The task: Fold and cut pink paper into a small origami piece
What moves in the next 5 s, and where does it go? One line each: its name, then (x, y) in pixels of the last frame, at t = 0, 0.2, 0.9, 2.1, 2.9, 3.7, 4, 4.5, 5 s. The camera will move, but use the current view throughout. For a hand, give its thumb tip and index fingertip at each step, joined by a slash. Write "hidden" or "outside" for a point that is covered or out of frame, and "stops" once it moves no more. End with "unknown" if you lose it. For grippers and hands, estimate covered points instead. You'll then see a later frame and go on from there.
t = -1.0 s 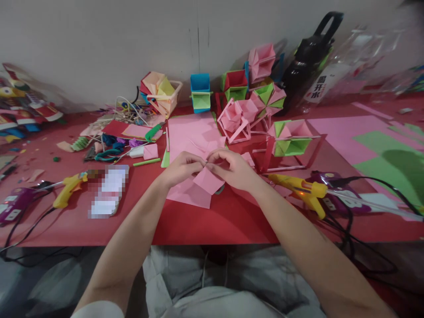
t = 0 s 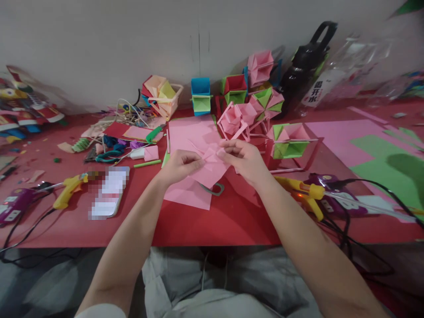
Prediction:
small folded pink origami paper: (211, 169) (211, 167) (217, 167) (211, 161) (213, 155) (212, 153) (213, 146) (216, 141) (210, 157)
left hand: (208, 163)/(201, 170) (206, 162)/(200, 169) (212, 161)/(205, 171) (203, 156)/(199, 164) (200, 156)/(205, 156) (203, 154)/(208, 153) (205, 155)/(205, 143) (209, 150)/(208, 161) (195, 148)/(194, 155)
right hand: (217, 155)/(219, 147) (218, 150)/(221, 148) (212, 161)/(211, 157) (221, 151)/(222, 155) (217, 158)/(216, 148) (222, 142)/(218, 158) (217, 152)/(223, 156) (219, 152)/(220, 154) (212, 166)/(213, 134)

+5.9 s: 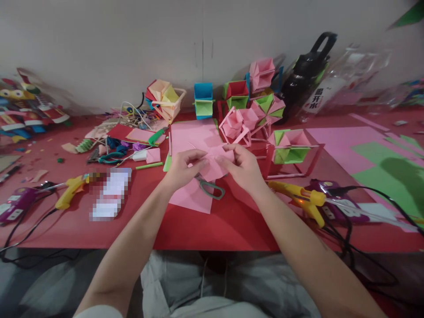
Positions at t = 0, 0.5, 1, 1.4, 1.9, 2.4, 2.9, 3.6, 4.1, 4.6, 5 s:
small folded pink origami paper: (215, 163) (216, 164) (218, 164) (213, 165) (213, 166) (214, 166) (214, 166) (213, 166) (215, 172) (214, 173) (213, 167)
left hand: (209, 161)/(209, 159) (211, 162)/(212, 164) (215, 161)/(213, 165) (208, 157)/(201, 166) (207, 157)/(199, 166) (208, 157)/(200, 167) (210, 158)/(202, 167) (208, 157)/(199, 165) (212, 163)/(204, 171) (212, 163)/(203, 171) (209, 162)/(208, 166)
right hand: (216, 159)/(220, 150) (218, 157)/(223, 152) (216, 158)/(220, 151) (220, 153)/(222, 159) (223, 151)/(221, 152) (221, 152)/(224, 162) (214, 162)/(212, 158) (220, 153)/(222, 166) (215, 161)/(217, 165) (216, 157)/(224, 164) (218, 157)/(219, 157)

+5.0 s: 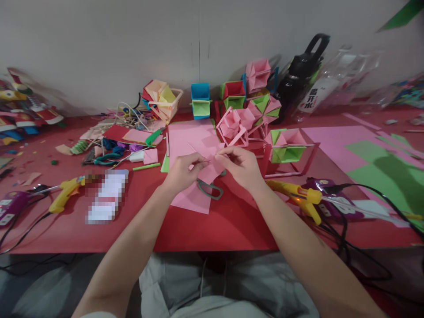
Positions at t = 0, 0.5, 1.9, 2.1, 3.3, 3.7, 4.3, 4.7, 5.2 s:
small folded pink origami paper: (211, 167) (213, 170) (210, 173) (209, 173) (206, 166) (204, 160) (206, 158) stops
left hand: (207, 162)/(206, 166) (211, 166)/(209, 170) (211, 162)/(193, 170) (211, 162)/(191, 169) (205, 155)/(194, 167) (201, 153)/(191, 146) (204, 164)/(201, 151) (204, 163)/(198, 151) (203, 162)/(203, 154)
right hand: (216, 157)/(217, 157) (214, 160)/(214, 164) (213, 158)/(218, 167) (214, 158)/(221, 167) (215, 158)/(219, 166) (208, 171)/(213, 167) (213, 162)/(216, 153) (217, 156)/(220, 154) (219, 154)/(222, 156)

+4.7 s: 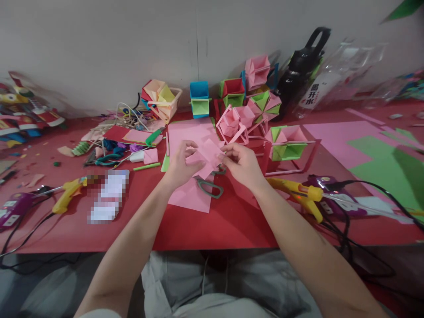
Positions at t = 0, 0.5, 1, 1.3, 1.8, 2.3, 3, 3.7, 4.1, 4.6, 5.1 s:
left hand: (204, 162)/(198, 150) (203, 161)/(203, 153) (203, 162)/(204, 153) (203, 161)/(204, 150) (203, 160)/(203, 149) (201, 160)/(203, 148) (206, 163)/(207, 149) (204, 159)/(207, 161) (206, 160)/(203, 170) (205, 163)/(209, 163) (201, 161)/(207, 152)
right hand: (216, 155)/(220, 153) (219, 153)/(221, 155) (220, 154)/(220, 152) (220, 154)/(216, 147) (218, 157)/(214, 144) (216, 158)/(216, 152) (218, 156)/(219, 156) (212, 159)/(220, 168) (214, 158)/(229, 167) (213, 159)/(220, 166) (219, 152)/(222, 160)

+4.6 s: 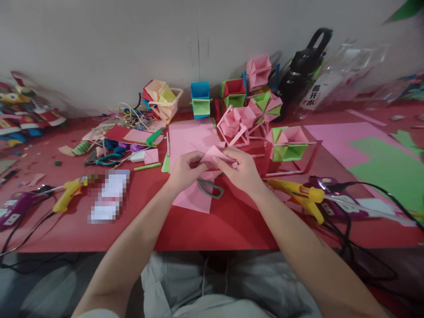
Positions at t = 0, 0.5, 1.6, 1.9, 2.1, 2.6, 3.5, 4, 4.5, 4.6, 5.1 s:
left hand: (206, 164)/(210, 164) (201, 161)/(208, 153) (205, 160)/(207, 151) (203, 163)/(210, 152) (204, 164)/(212, 153) (208, 165)/(211, 155) (209, 158)/(213, 159) (211, 161)/(214, 159) (212, 161)/(214, 161) (213, 160)/(214, 161) (209, 159)/(212, 163)
right hand: (214, 159)/(221, 167) (220, 153)/(222, 160) (216, 158)/(215, 161) (212, 160)/(209, 158) (212, 162)/(207, 159) (212, 161)/(209, 161) (213, 160)/(211, 162) stops

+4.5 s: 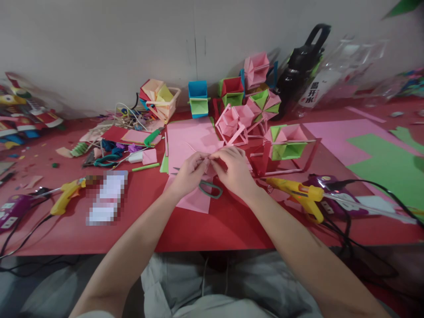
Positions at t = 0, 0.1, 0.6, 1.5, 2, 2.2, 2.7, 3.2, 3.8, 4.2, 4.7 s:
small folded pink origami paper: (208, 161) (208, 161) (208, 161) (207, 160) (215, 148) (214, 147) (206, 145) (225, 156) stops
left hand: (211, 160)/(213, 160) (211, 160)/(213, 160) (208, 159)/(211, 163) (206, 156)/(210, 157) (198, 150)/(201, 149) (199, 150)/(202, 150) (190, 150)/(193, 144) (207, 165)/(216, 161) (207, 165)/(214, 162) (208, 168)/(217, 164) (206, 163)/(212, 159)
right hand: (212, 160)/(210, 163) (213, 160)/(211, 163) (213, 161)/(211, 163) (210, 161)/(211, 159) (207, 158)/(212, 151) (209, 155)/(214, 153) (212, 159)/(224, 138) (222, 160)/(217, 158) (223, 158)/(220, 154) (221, 160)/(221, 153) (224, 160)/(219, 149)

